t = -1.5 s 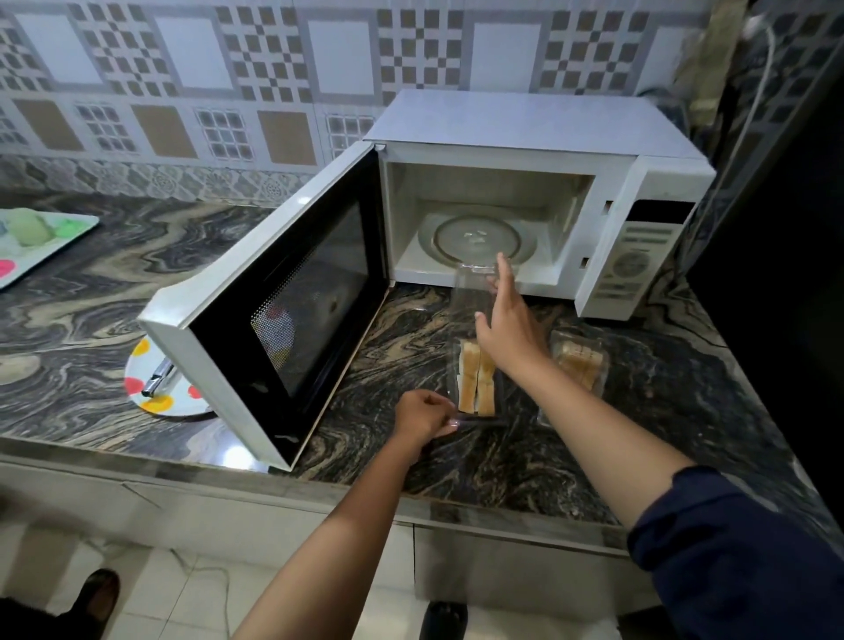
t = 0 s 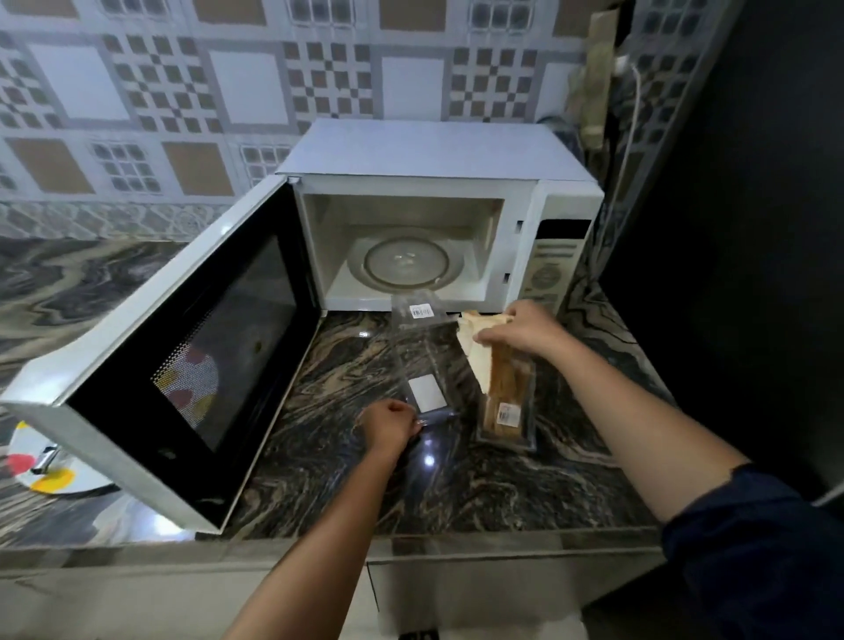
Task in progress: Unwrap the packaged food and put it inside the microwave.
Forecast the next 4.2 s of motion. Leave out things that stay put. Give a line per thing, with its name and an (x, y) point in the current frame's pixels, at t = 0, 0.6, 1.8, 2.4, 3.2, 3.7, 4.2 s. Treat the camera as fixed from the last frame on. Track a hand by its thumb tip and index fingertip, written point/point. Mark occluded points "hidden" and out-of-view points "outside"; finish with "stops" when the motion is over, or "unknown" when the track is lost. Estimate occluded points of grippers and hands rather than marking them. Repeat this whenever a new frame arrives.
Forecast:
triangular sandwich: (483, 346) (470, 266) (426, 260) (423, 249) stops
left hand: (412, 417)/(420, 413) (382, 371)/(366, 352) (379, 340)/(372, 322) (385, 402)/(369, 382) (487, 445)/(479, 434) (496, 453)/(483, 441) (496, 452)/(488, 445)
right hand: (473, 336)/(499, 326) (455, 253)/(482, 245) (403, 233)/(434, 223) (503, 316)/(507, 304) (510, 445)/(503, 440) (511, 434)/(506, 441) (539, 321)/(531, 323)

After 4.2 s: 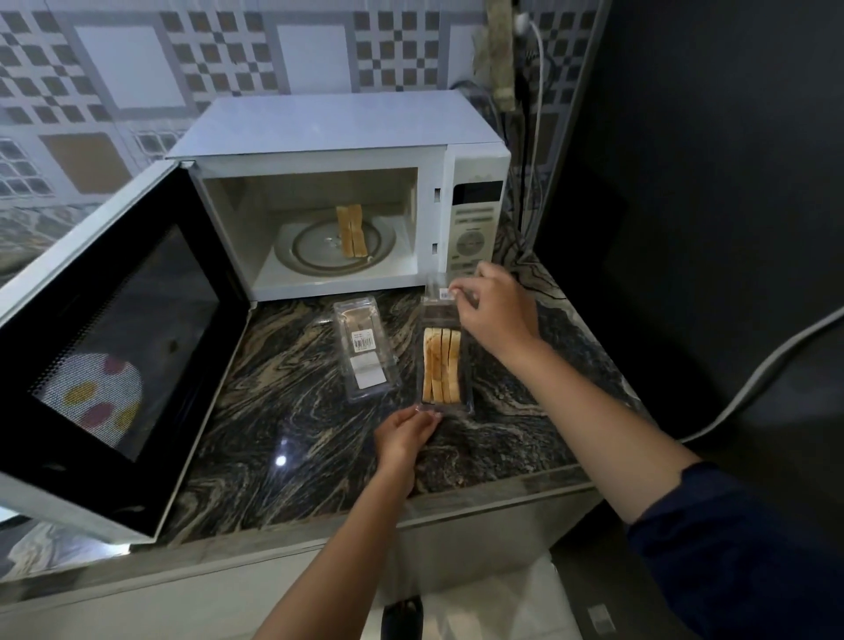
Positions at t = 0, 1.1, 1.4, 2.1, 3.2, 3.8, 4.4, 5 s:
clear plastic sandwich box: (443, 359) (448, 348) (451, 342) (447, 355) stops
triangular sandwich: (442, 364) (441, 371) (438, 360) (538, 387) (352, 245) (324, 251) (314, 238) (318, 230)
left hand: (436, 418)/(430, 413) (430, 413)/(433, 407) (432, 414)/(436, 408) (441, 403)/(432, 400) (316, 362)/(303, 340) (311, 324)/(306, 305) stops
right hand: (458, 285)/(452, 288) (413, 356)/(431, 356) (420, 346)/(439, 342) (521, 380)/(537, 352) (338, 241)/(353, 215) (309, 240)/(323, 231) (307, 251)/(302, 223) (309, 241)/(306, 209)

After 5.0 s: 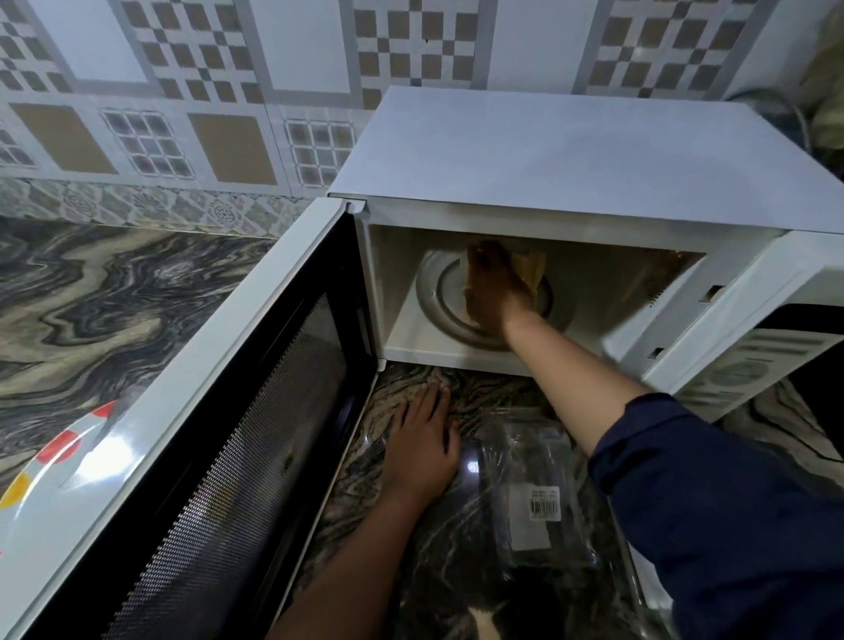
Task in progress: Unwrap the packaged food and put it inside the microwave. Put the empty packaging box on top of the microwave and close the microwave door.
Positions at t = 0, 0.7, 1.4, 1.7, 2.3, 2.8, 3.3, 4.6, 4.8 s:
clear plastic sandwich box: (537, 492) (537, 492) (537, 492) (537, 492) (539, 527) (527, 532) (535, 548) stops
clear plastic sandwich box: (644, 581) (644, 581) (644, 581) (644, 581) (644, 581) (644, 581) (644, 581) (686, 595) (700, 614)
left hand: (455, 417)/(446, 376) (454, 418)/(446, 375) (459, 460)/(446, 421) (488, 519)/(469, 490) (507, 578)/(515, 590) (501, 598)/(500, 589) (510, 618)/(487, 614) outside outside
right hand: (466, 293)/(468, 247) (519, 253)/(511, 263) (556, 396)/(581, 361) (576, 528)/(592, 481) (575, 583)/(585, 597) (564, 592)/(569, 603) outside outside (746, 637)/outside

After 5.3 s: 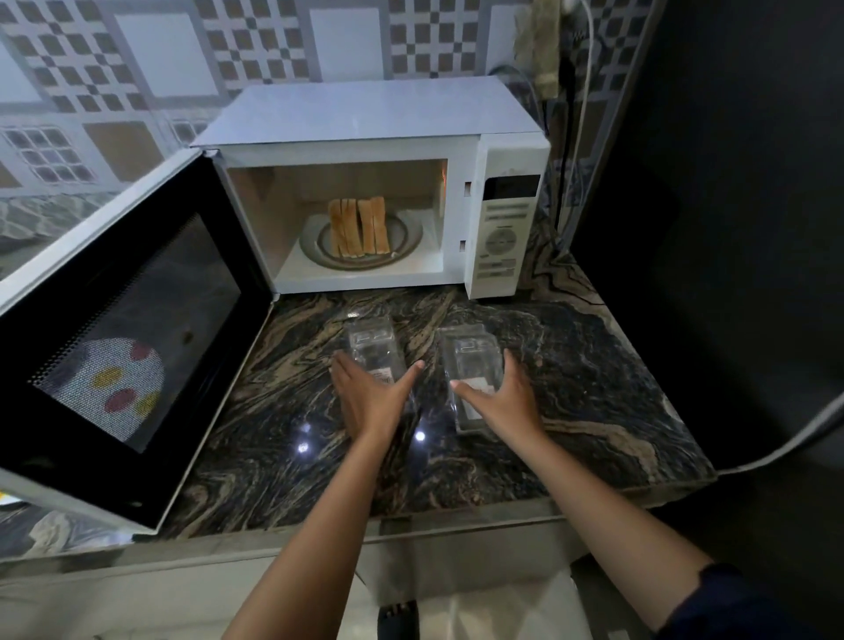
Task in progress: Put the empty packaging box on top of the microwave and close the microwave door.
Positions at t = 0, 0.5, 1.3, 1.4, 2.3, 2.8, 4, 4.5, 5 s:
clear plastic sandwich box: (376, 354) (379, 354) (313, 93) (305, 71) (334, 76) stops
clear plastic sandwich box: (473, 373) (475, 357) (432, 93) (426, 73) (412, 78) stops
microwave door: (119, 337) (119, 337) (119, 337) (119, 337) (119, 337) (119, 337) (173, 339) (300, 297) (335, 246)
left hand: (421, 362)/(336, 351) (416, 374)/(372, 354) (366, 104)/(289, 85) (361, 80)/(294, 82) (368, 83)/(314, 86) (305, 85)/(247, 82) outside/(22, 445) (375, 357)/(372, 359) (457, 251)/(457, 261)
right hand: (452, 382)/(508, 348) (454, 372)/(491, 350) (404, 99)/(452, 83) (398, 79)/(445, 65) (386, 71)/(443, 65) (425, 92)/(461, 87) outside (360, 299)/(362, 284) (454, 204)/(464, 185)

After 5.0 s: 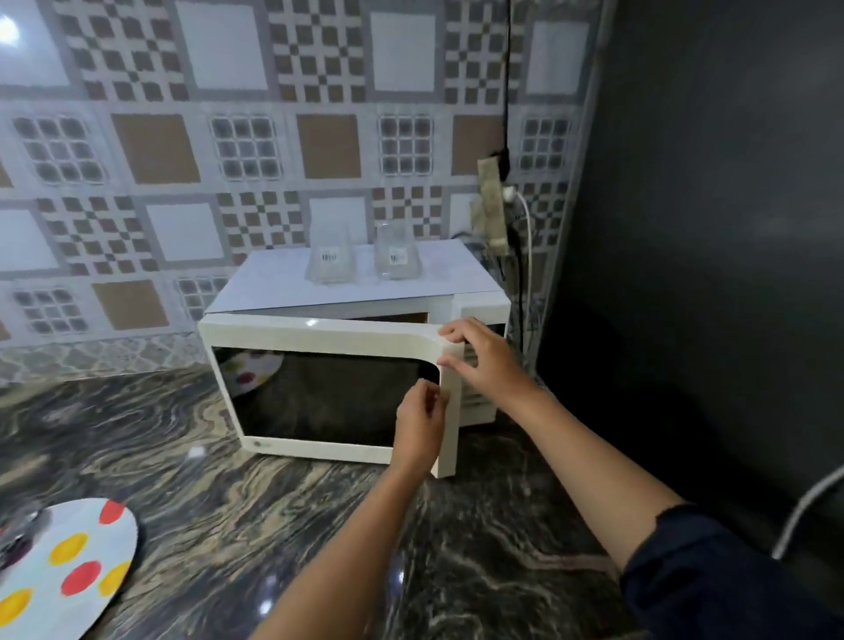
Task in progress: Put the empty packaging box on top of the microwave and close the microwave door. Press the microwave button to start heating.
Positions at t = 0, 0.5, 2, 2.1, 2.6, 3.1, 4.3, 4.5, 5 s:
microwave door: (330, 392) (336, 378) (339, 370) stops
left hand: (443, 395)/(444, 404) (448, 381)/(447, 396) (445, 380)/(445, 395) (444, 380)/(444, 396) (441, 388)/(447, 400) (441, 389)/(446, 400) (442, 386)/(447, 401) (440, 385)/(447, 400) (429, 475)/(409, 453)
right hand: (439, 358)/(446, 342) (442, 331)/(460, 279) (496, 330)/(508, 297) (496, 341)/(514, 311) (478, 393)/(498, 353) (474, 399)/(497, 353) (478, 377)/(495, 359) (478, 376)/(495, 361) (483, 459)/(494, 434)

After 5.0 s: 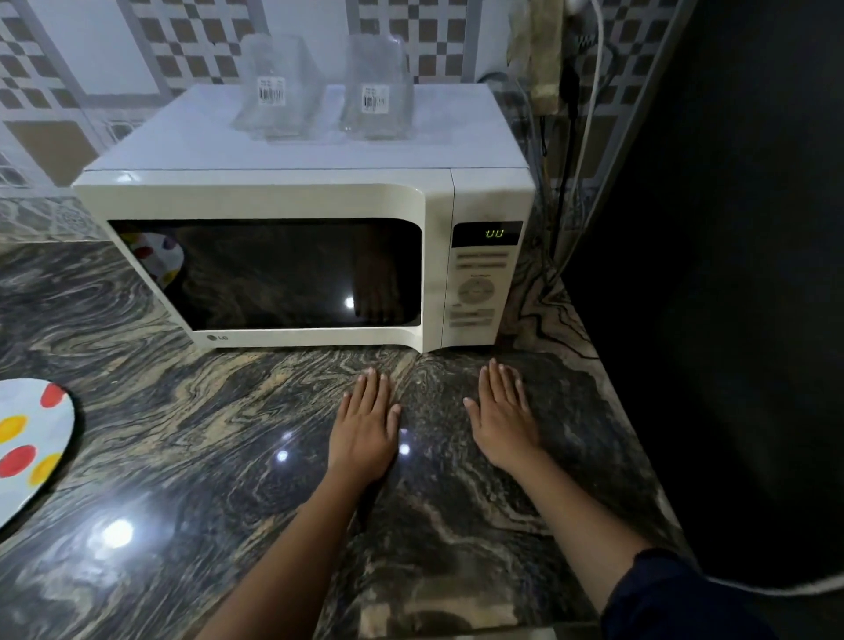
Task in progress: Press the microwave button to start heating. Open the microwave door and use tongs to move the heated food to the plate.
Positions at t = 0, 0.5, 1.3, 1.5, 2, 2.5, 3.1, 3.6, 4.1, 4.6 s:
left hand: (397, 403)/(382, 371) (394, 404)/(382, 367) (395, 403)/(382, 366) (394, 403)/(380, 366) (396, 403)/(382, 366) (395, 402)/(383, 365) (396, 404)/(384, 367) (409, 338)/(398, 325) (422, 267)/(433, 292) (421, 268)/(428, 291)
right hand: (469, 389)/(490, 359) (470, 396)/(487, 363) (469, 394)/(484, 362) (468, 394)/(484, 361) (469, 388)/(493, 354) (467, 323)/(501, 290) (467, 324)/(495, 301) (511, 216)/(527, 177) (483, 203)/(464, 153) (488, 196)/(467, 146)

